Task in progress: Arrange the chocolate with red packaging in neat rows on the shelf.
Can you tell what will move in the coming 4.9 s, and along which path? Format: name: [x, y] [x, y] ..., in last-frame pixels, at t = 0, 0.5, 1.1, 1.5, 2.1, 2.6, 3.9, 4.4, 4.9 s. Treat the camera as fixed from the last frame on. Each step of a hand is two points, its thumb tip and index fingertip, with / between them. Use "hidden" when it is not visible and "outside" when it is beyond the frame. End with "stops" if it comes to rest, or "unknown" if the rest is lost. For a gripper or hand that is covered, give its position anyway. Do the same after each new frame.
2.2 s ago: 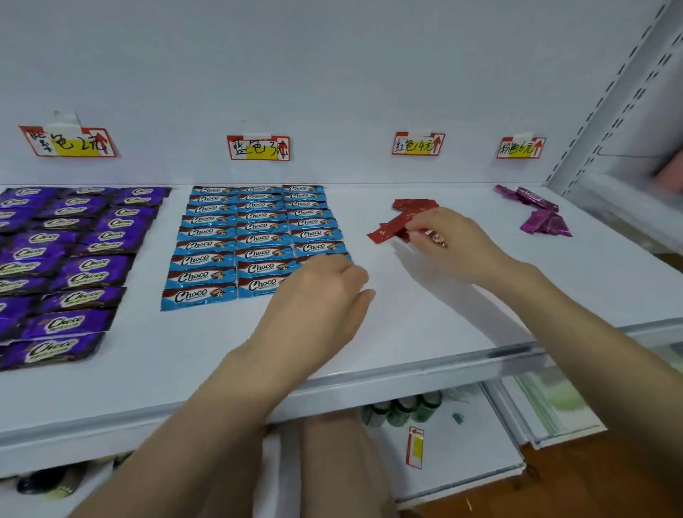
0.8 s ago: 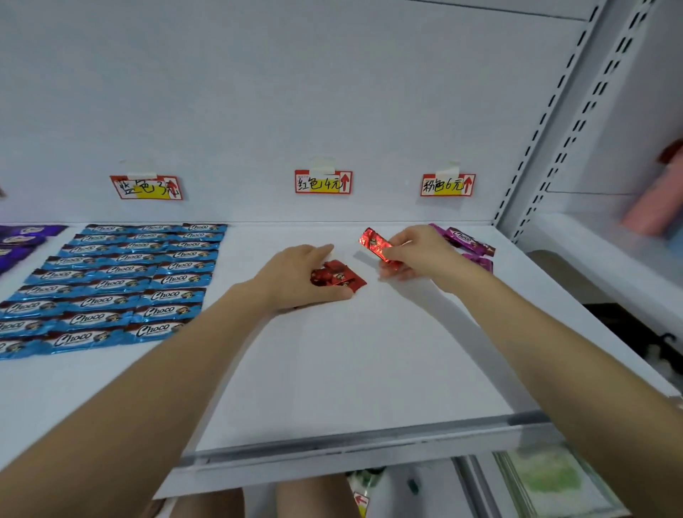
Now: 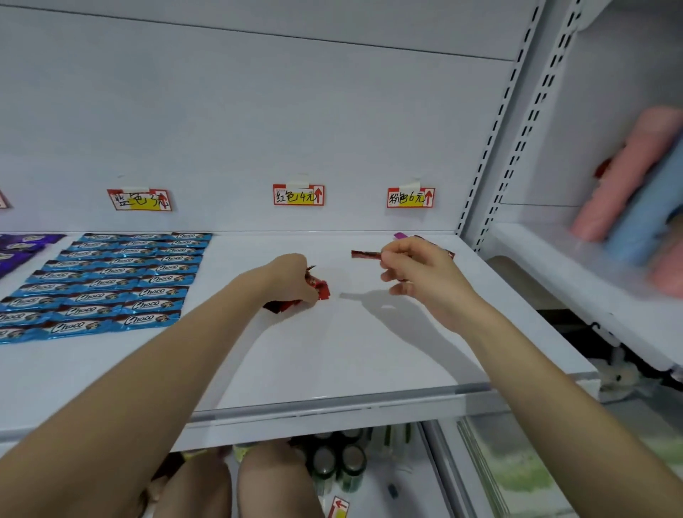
bunch of red chocolate bars: [304, 293] [253, 320] [236, 269] [245, 266] [240, 281] [238, 281] [241, 273] [235, 269] [250, 256]
red Choco bar: [370, 255] [324, 288] [282, 257] [292, 241] [279, 247] [265, 236] stops
red Choco bar: hidden hidden hidden hidden hidden hidden [256, 250] [264, 237] [297, 222]
left hand: [310, 297]/[302, 289] [287, 280]/[292, 297] [261, 242]/[252, 245] [259, 231]/[261, 244] [246, 247]/[250, 263] [241, 248]/[246, 264] [253, 233]/[251, 246] [249, 241]/[240, 241] [254, 220]/[253, 229]
right hand: [382, 256]/[381, 254] [328, 299]/[331, 271] [266, 253]/[270, 234] [290, 244]/[286, 241] [276, 253]/[278, 246] [261, 245]/[266, 236] [258, 248]/[267, 254] [279, 235]/[271, 228] [299, 223]/[292, 220]

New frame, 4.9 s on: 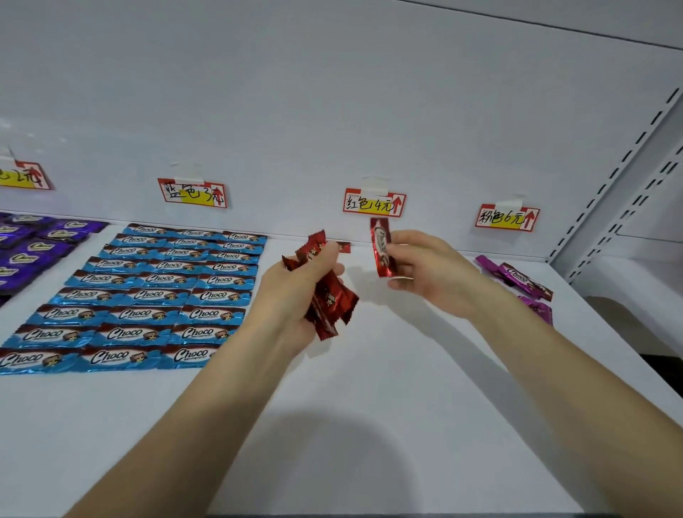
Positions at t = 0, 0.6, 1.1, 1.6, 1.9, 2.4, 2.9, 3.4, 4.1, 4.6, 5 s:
bunch of red chocolate bars: [326, 286] [325, 284] [316, 289] [314, 276] [312, 279] [308, 315] [301, 318] [284, 315] stops
red Choco bar: [382, 247] [376, 262] [365, 248] stops
red Choco bar: hidden hidden hidden [340, 269] [339, 252] [358, 290] [358, 303] [334, 261] [323, 256] stops
left hand: [337, 245]/[334, 255] [333, 259]/[333, 266] [327, 267]/[319, 265] [324, 248]/[320, 242] [319, 241]/[318, 243] [335, 275]/[316, 266] [329, 281]/[317, 276] [296, 279]/[297, 276] [297, 282]/[300, 283] stops
right hand: [383, 247]/[376, 243] [377, 265]/[375, 260] [366, 254]/[363, 251] [353, 226]/[347, 247] [352, 261]/[344, 256] [367, 311]/[401, 262] [357, 312]/[361, 302] [340, 264]/[335, 262] [330, 256]/[336, 264] [333, 254]/[340, 266] [335, 255]/[343, 267]

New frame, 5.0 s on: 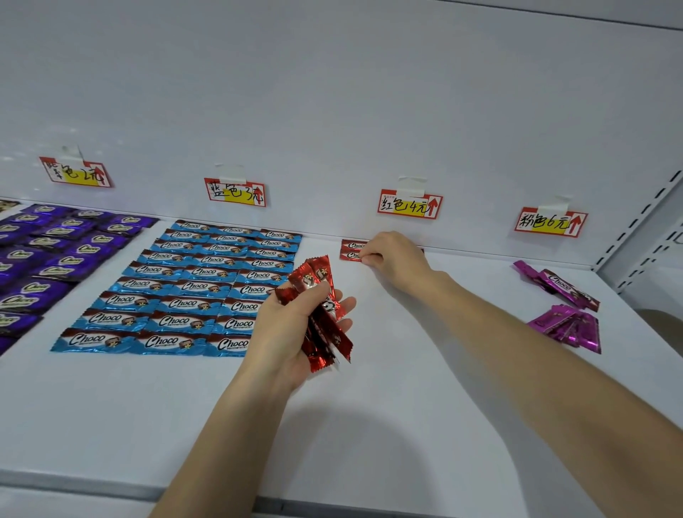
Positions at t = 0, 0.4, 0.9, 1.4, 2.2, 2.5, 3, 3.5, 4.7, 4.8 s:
bunch of red chocolate bars: [319, 314] [329, 328] [327, 324] [342, 331] [343, 329] [340, 327] [339, 331] [349, 334] [326, 347] [328, 347]
red Choco bar: hidden [350, 282] [376, 280] [401, 303] [399, 260] [400, 260] [400, 260] [408, 263] stops
red Choco bar: hidden hidden hidden hidden hidden hidden hidden [364, 304] [361, 275] [359, 274]
left hand: [332, 282]/[333, 281] [348, 289]/[347, 278] [349, 278]/[343, 268] [366, 292]/[361, 285] [363, 288]/[361, 293] [361, 286]/[359, 290] [362, 290]/[361, 296] [377, 300]/[375, 296] [345, 294]/[345, 305] [345, 295]/[344, 307]
right hand: [368, 256]/[376, 268] [345, 247]/[348, 259] [390, 264]/[393, 264] [399, 312]/[394, 301] [405, 261]/[402, 256] [407, 261]/[404, 261] [406, 259]/[404, 259] [382, 240]/[382, 251] [367, 279]/[375, 288] [365, 277]/[375, 285]

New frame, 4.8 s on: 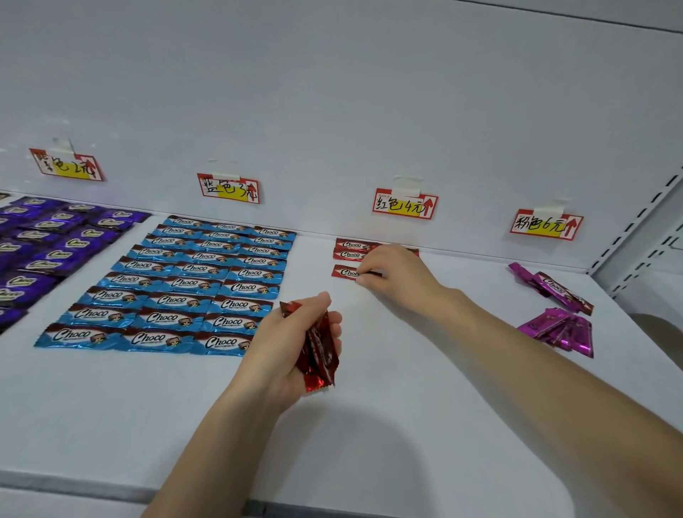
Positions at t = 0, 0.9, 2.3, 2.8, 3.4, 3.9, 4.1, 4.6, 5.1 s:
bunch of red chocolate bars: [317, 347] [319, 344] [324, 357] [330, 363] [350, 345] [344, 344] [342, 343] [340, 343] [335, 343]
red Choco bar: hidden hidden [387, 335] [404, 325] [416, 271] [397, 274] [397, 273] [396, 272] hidden
left hand: [335, 294]/[335, 306] [333, 311]/[333, 299] [351, 296]/[352, 294] [365, 317]/[374, 319] [351, 325]/[361, 311] [348, 318]/[353, 301] [346, 315]/[349, 300] [346, 315]/[349, 300] [342, 316]/[343, 299]
right hand: [357, 276]/[368, 284] [355, 263]/[358, 267] [384, 327]/[381, 326] [397, 303]/[407, 269] [415, 271]/[409, 266] [399, 274]/[397, 276] [399, 274]/[398, 278] [398, 268]/[395, 271] [366, 271]/[361, 273]

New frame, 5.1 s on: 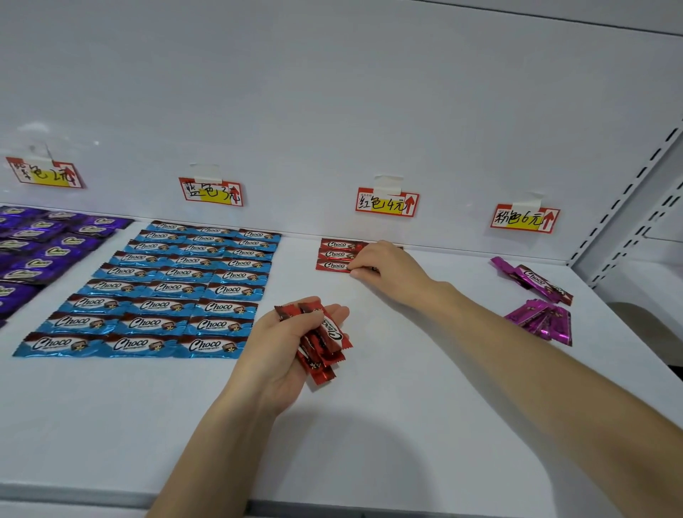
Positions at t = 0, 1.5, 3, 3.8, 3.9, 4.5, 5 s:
bunch of red chocolate bars: [319, 341] [291, 356] [290, 346] stops
red Choco bar: hidden [341, 317] [330, 278] stops
left hand: [325, 314]/[327, 298] [311, 306]/[316, 295] [292, 310]/[294, 293] stops
right hand: [350, 269]/[347, 272] [359, 310]/[355, 301] [340, 278]/[340, 286] [345, 275]/[345, 286] [346, 277]/[345, 289] [343, 275]/[342, 287] [341, 274]/[340, 280]

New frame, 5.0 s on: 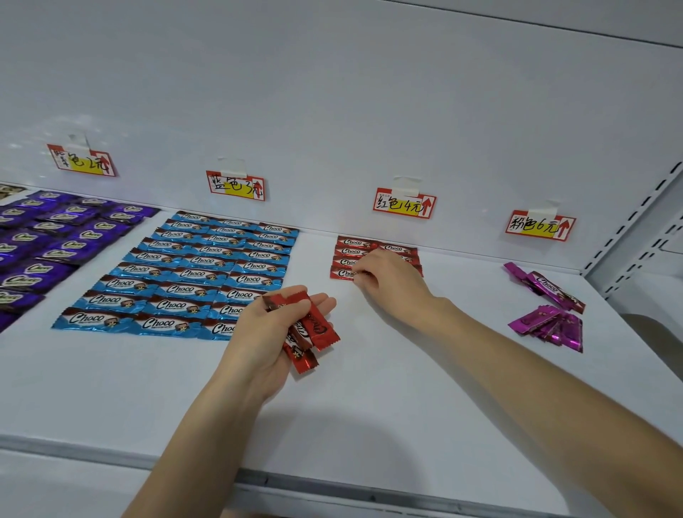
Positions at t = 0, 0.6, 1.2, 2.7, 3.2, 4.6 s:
bunch of red chocolate bars: [304, 332] [302, 332] [303, 329] [334, 354] [355, 343] [347, 340]
red Choco bar: hidden hidden hidden [406, 320] [400, 300] [395, 279]
left hand: [308, 300]/[309, 286] [307, 300]/[309, 286] [307, 299]/[309, 282] [364, 298]/[372, 304] [381, 295]/[382, 300] [346, 304]/[357, 293]
right hand: [357, 270]/[355, 277] [351, 262]/[343, 259] [349, 272]/[345, 271] [398, 284]/[393, 283] [397, 312]/[399, 302] [407, 278]/[410, 283]

